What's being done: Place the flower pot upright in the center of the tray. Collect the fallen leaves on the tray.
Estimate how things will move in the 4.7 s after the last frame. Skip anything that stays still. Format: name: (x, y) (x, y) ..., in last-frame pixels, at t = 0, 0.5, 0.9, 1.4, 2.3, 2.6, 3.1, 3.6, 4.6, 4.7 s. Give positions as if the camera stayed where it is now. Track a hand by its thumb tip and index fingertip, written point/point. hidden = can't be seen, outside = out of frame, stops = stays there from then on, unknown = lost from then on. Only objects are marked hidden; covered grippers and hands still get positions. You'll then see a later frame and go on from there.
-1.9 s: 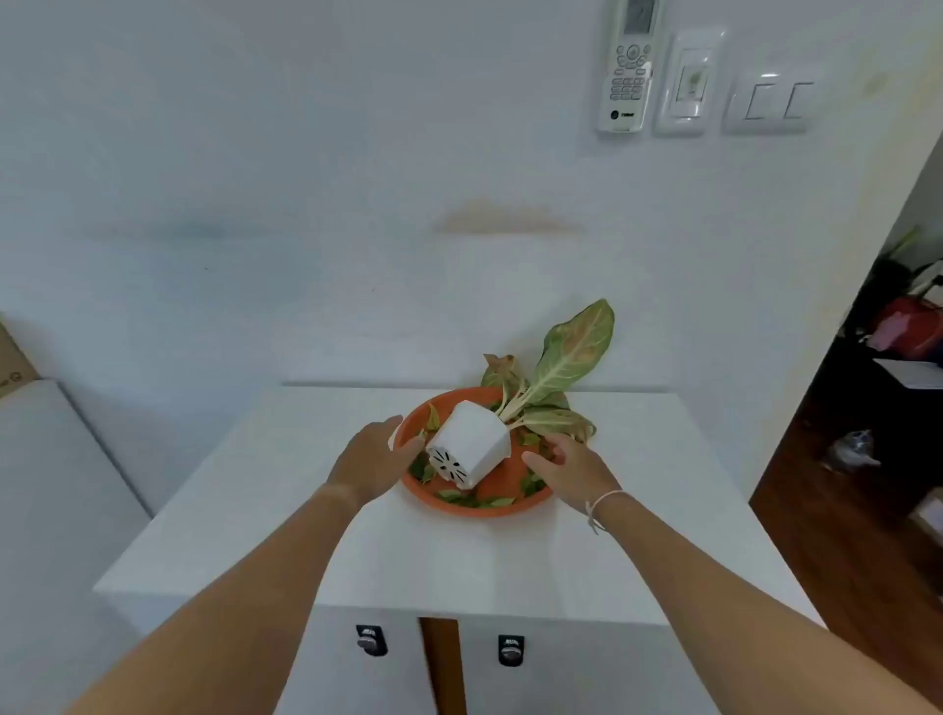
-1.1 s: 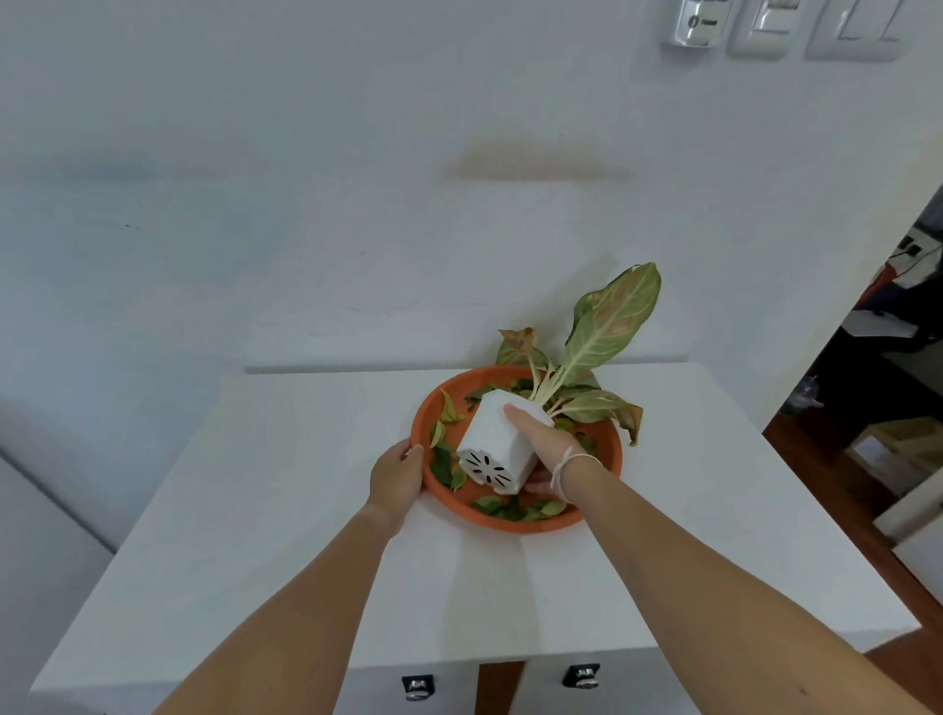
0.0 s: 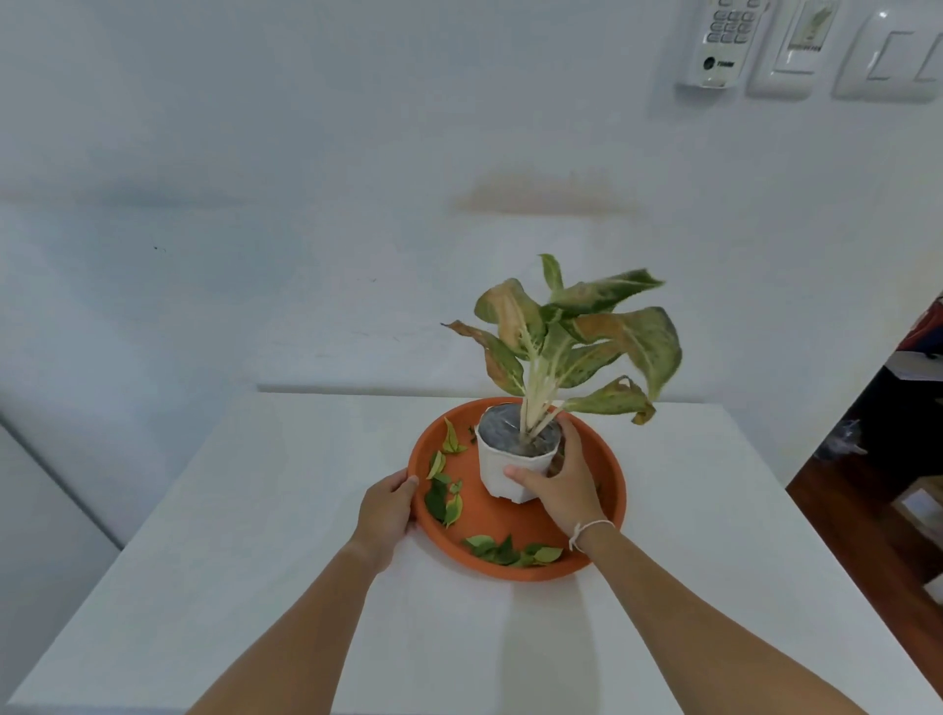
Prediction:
bunch of fallen green leaves: (441, 497) (441, 497) (441, 497) (441, 497) (464, 508) (473, 516) (487, 531) (493, 537) (458, 503) (454, 507)
bunch of fallen green leaves: (519, 553) (519, 553) (519, 553) (519, 553) (519, 553) (519, 553) (508, 546) (517, 546) (549, 512) (553, 516)
left hand: (412, 476)/(436, 477) (412, 473)/(435, 475) (412, 473)/(435, 474) (417, 469)/(411, 445) (463, 500)/(474, 485) (472, 513)/(485, 507) (502, 548)/(482, 538) (475, 528)/(483, 548) (452, 501)/(469, 492) (451, 507)/(465, 499)
right hand: (505, 471)/(550, 413) (508, 481)/(545, 419) (509, 485)/(540, 424) (528, 488)/(538, 437) (563, 510)/(554, 482) (562, 510)/(565, 513) (514, 555)/(542, 526) (541, 524)/(532, 523) (549, 514)/(534, 498) (555, 517)/(538, 500)

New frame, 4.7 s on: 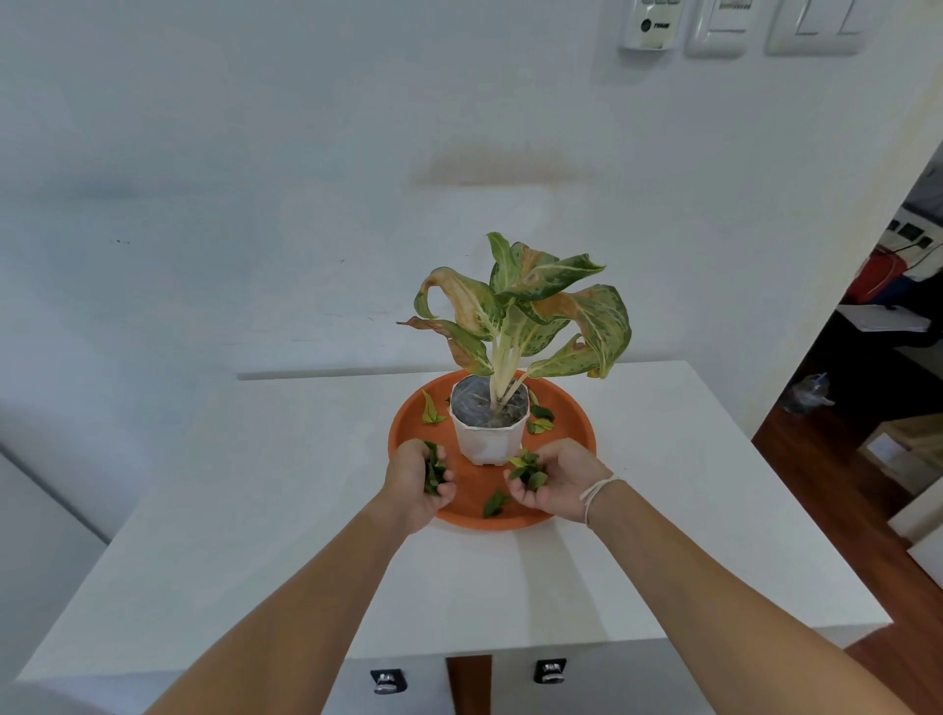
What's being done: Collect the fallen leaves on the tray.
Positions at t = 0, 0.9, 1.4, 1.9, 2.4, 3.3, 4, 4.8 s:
bunch of fallen green leaves: (528, 470) hidden hidden hidden (561, 488) (565, 495) (590, 477) (605, 486)
left hand: (430, 469)/(441, 459) (425, 434)/(444, 450) (423, 439)/(440, 457) (427, 441)/(442, 460) (474, 465)/(485, 470) (492, 478)/(493, 492) (499, 474)/(514, 486) (503, 483)/(503, 489)
right hand: (528, 469)/(511, 456) (502, 465)/(506, 490) unknown

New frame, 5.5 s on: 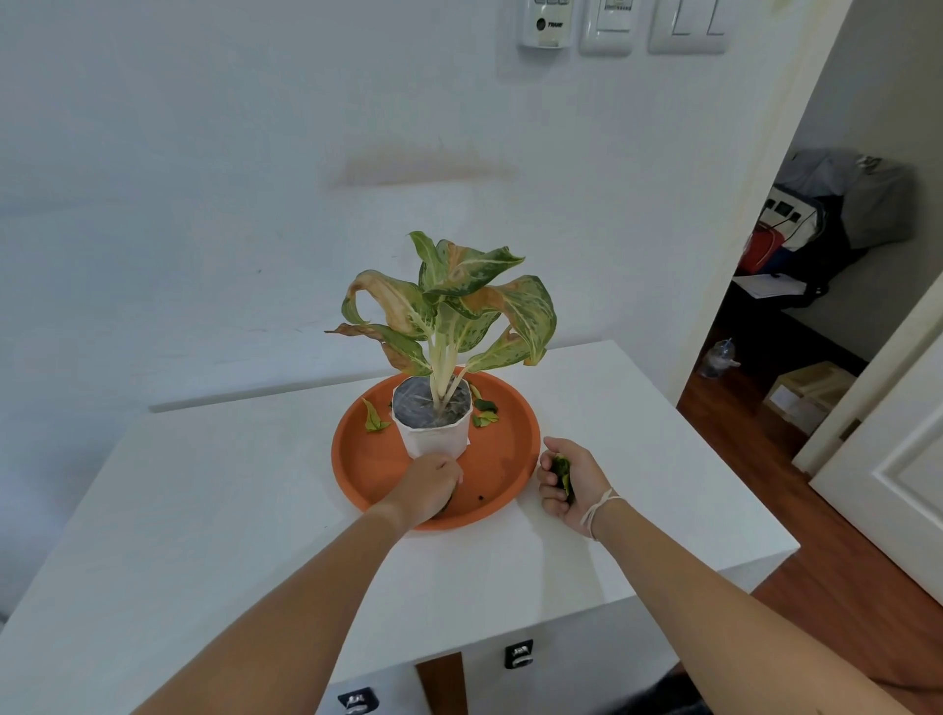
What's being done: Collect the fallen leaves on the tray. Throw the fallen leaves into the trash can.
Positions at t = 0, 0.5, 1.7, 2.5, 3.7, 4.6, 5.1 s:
bunch of fallen green leaves: hidden (445, 509) hidden hidden (587, 511) (857, 686) outside
bunch of fallen green leaves: (561, 476) (562, 477) hidden hidden (685, 517) outside outside
left hand: (448, 467)/(458, 484) (478, 479)/(457, 488) (445, 500)/(428, 508) (424, 483)/(415, 487) (602, 468)/(619, 479) (863, 631)/(873, 667) (757, 683)/outside
right hand: (542, 444)/(551, 470) (542, 446)/(551, 469) (471, 477)/(480, 480) (479, 460)/(484, 465) (673, 492)/(682, 500) outside outside

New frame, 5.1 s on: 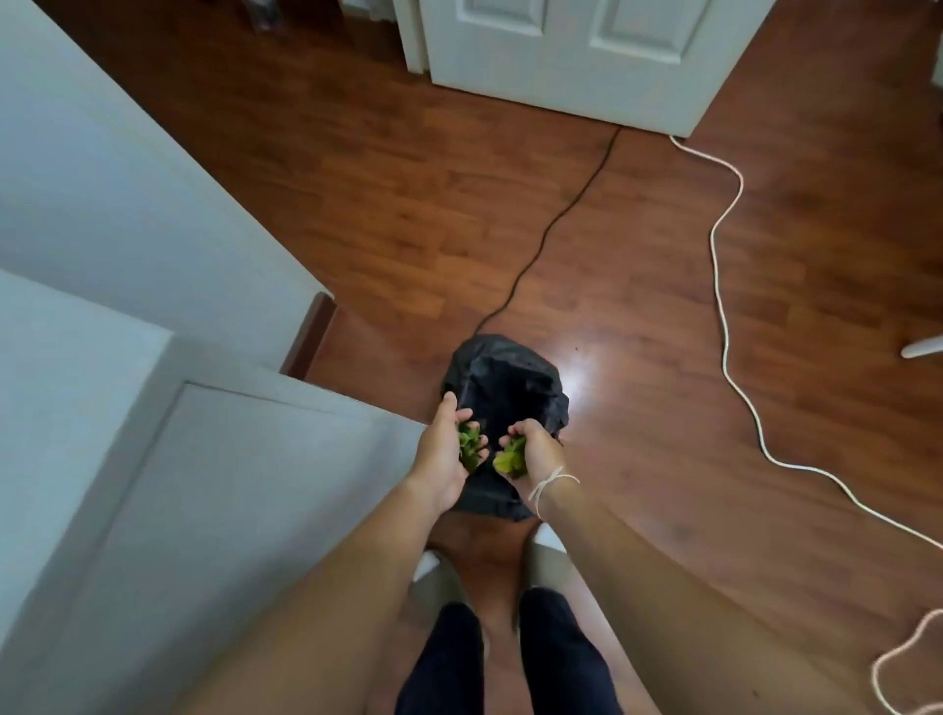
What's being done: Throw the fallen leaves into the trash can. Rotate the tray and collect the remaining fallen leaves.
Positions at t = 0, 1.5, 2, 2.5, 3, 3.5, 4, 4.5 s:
bunch of fallen green leaves: (470, 445) (491, 445) (491, 445) hidden hidden hidden hidden hidden
left hand: (453, 394)/(479, 414) (468, 389)/(466, 408) (424, 181)/(428, 226) unknown
right hand: (512, 430)/(507, 438) (513, 408)/(516, 416) (527, 216)/(536, 223) unknown

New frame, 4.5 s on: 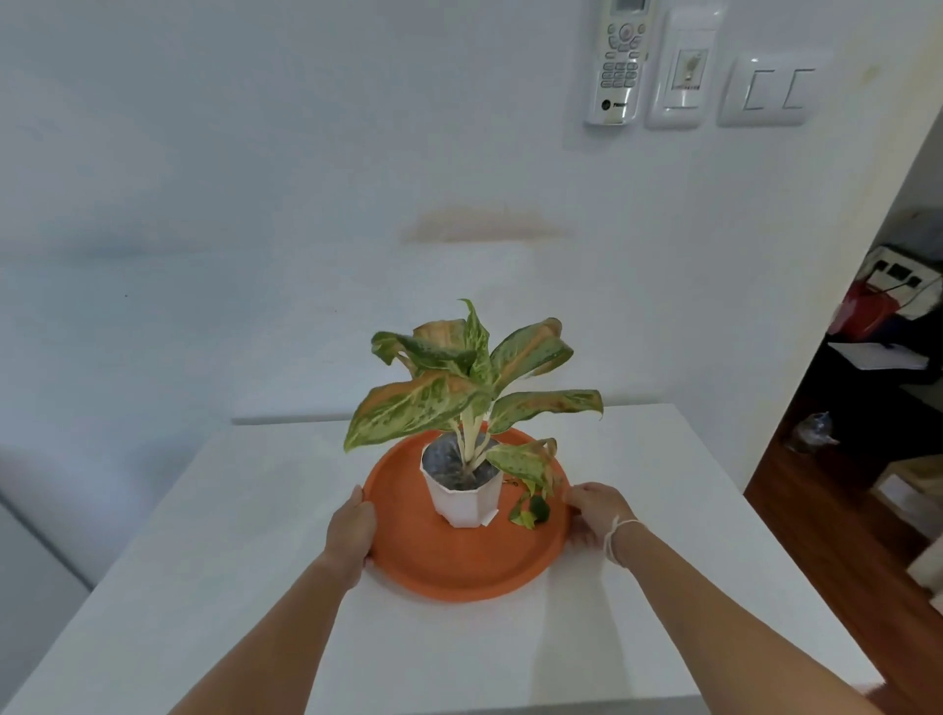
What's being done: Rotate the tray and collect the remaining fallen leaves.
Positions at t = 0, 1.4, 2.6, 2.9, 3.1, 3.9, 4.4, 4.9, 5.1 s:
white flower pot with plant: (463, 479) (466, 459) (472, 469) stops
round orange tray: (466, 513) (462, 487) (471, 494) stops
bunch of green and yellow leaves: (530, 507) (474, 538) (476, 561) (467, 541) (468, 547) (453, 531) (444, 523) (436, 509) (436, 507)
bunch of green and yellow leaves: hidden (525, 498) (494, 531) (487, 536) (485, 547) (514, 523) (529, 506) (561, 515) (556, 522)
left hand: (370, 506)/(370, 484) (369, 498)/(359, 497) (476, 558)/(450, 537) (462, 554)/(472, 544) (458, 554)/(473, 557) (449, 521)/(459, 515) (432, 511)/(448, 514) (426, 506)/(427, 509) (429, 495)/(425, 509)
right hand: (566, 503)/(562, 508) (551, 507)/(542, 507) (464, 544)/(509, 529) (479, 542)/(485, 527) (486, 530)/(484, 543) (494, 521)/(494, 515) (527, 514)/(516, 497) (553, 499)/(562, 508) (529, 477)/(554, 509)

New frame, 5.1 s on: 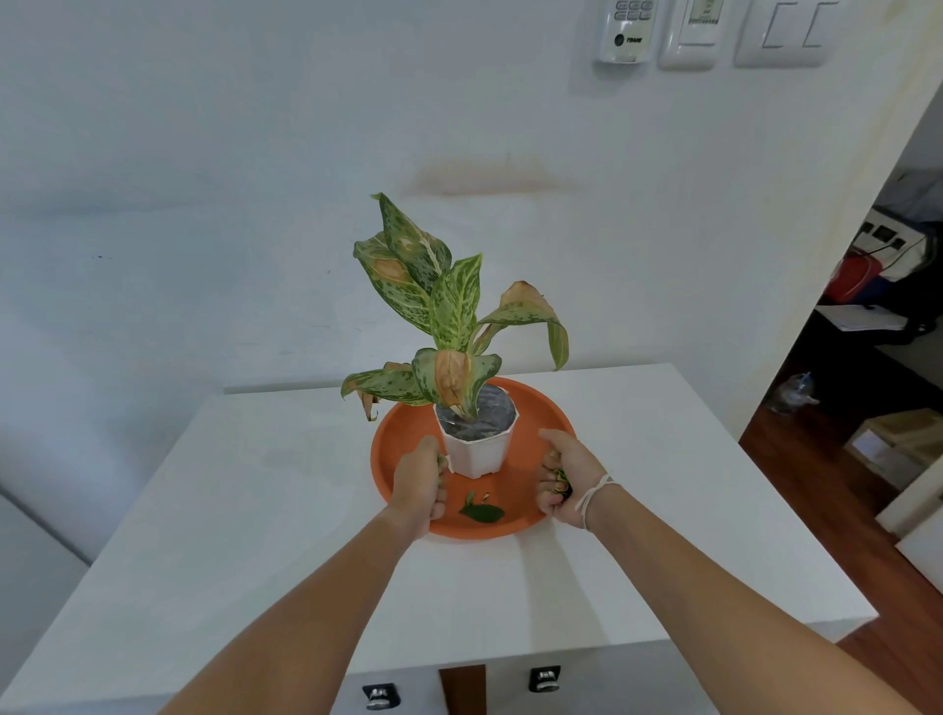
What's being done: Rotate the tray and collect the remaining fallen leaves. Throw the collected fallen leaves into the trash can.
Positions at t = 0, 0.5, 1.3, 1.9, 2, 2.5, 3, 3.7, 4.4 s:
bunch of green and yellow leaves: (442, 469) hidden hidden (456, 498) (449, 483) (462, 493) (628, 551) (921, 670) outside
bunch of green and yellow leaves: (563, 479) (557, 474) (557, 479) (555, 479) (556, 479) (571, 489) (715, 593) outside outside
left hand: (436, 456)/(434, 469) (463, 456)/(462, 493) (493, 495)/(474, 497) (467, 467)/(462, 488) (452, 459)/(444, 475) (473, 479)/(450, 489) (635, 533)/(618, 528) outside outside
right hand: (537, 436)/(564, 466) (552, 444)/(537, 459) (546, 449)/(537, 464) (548, 449)/(539, 464) (547, 449)/(539, 464) (572, 447)/(566, 476) (720, 539)/(721, 580) outside outside

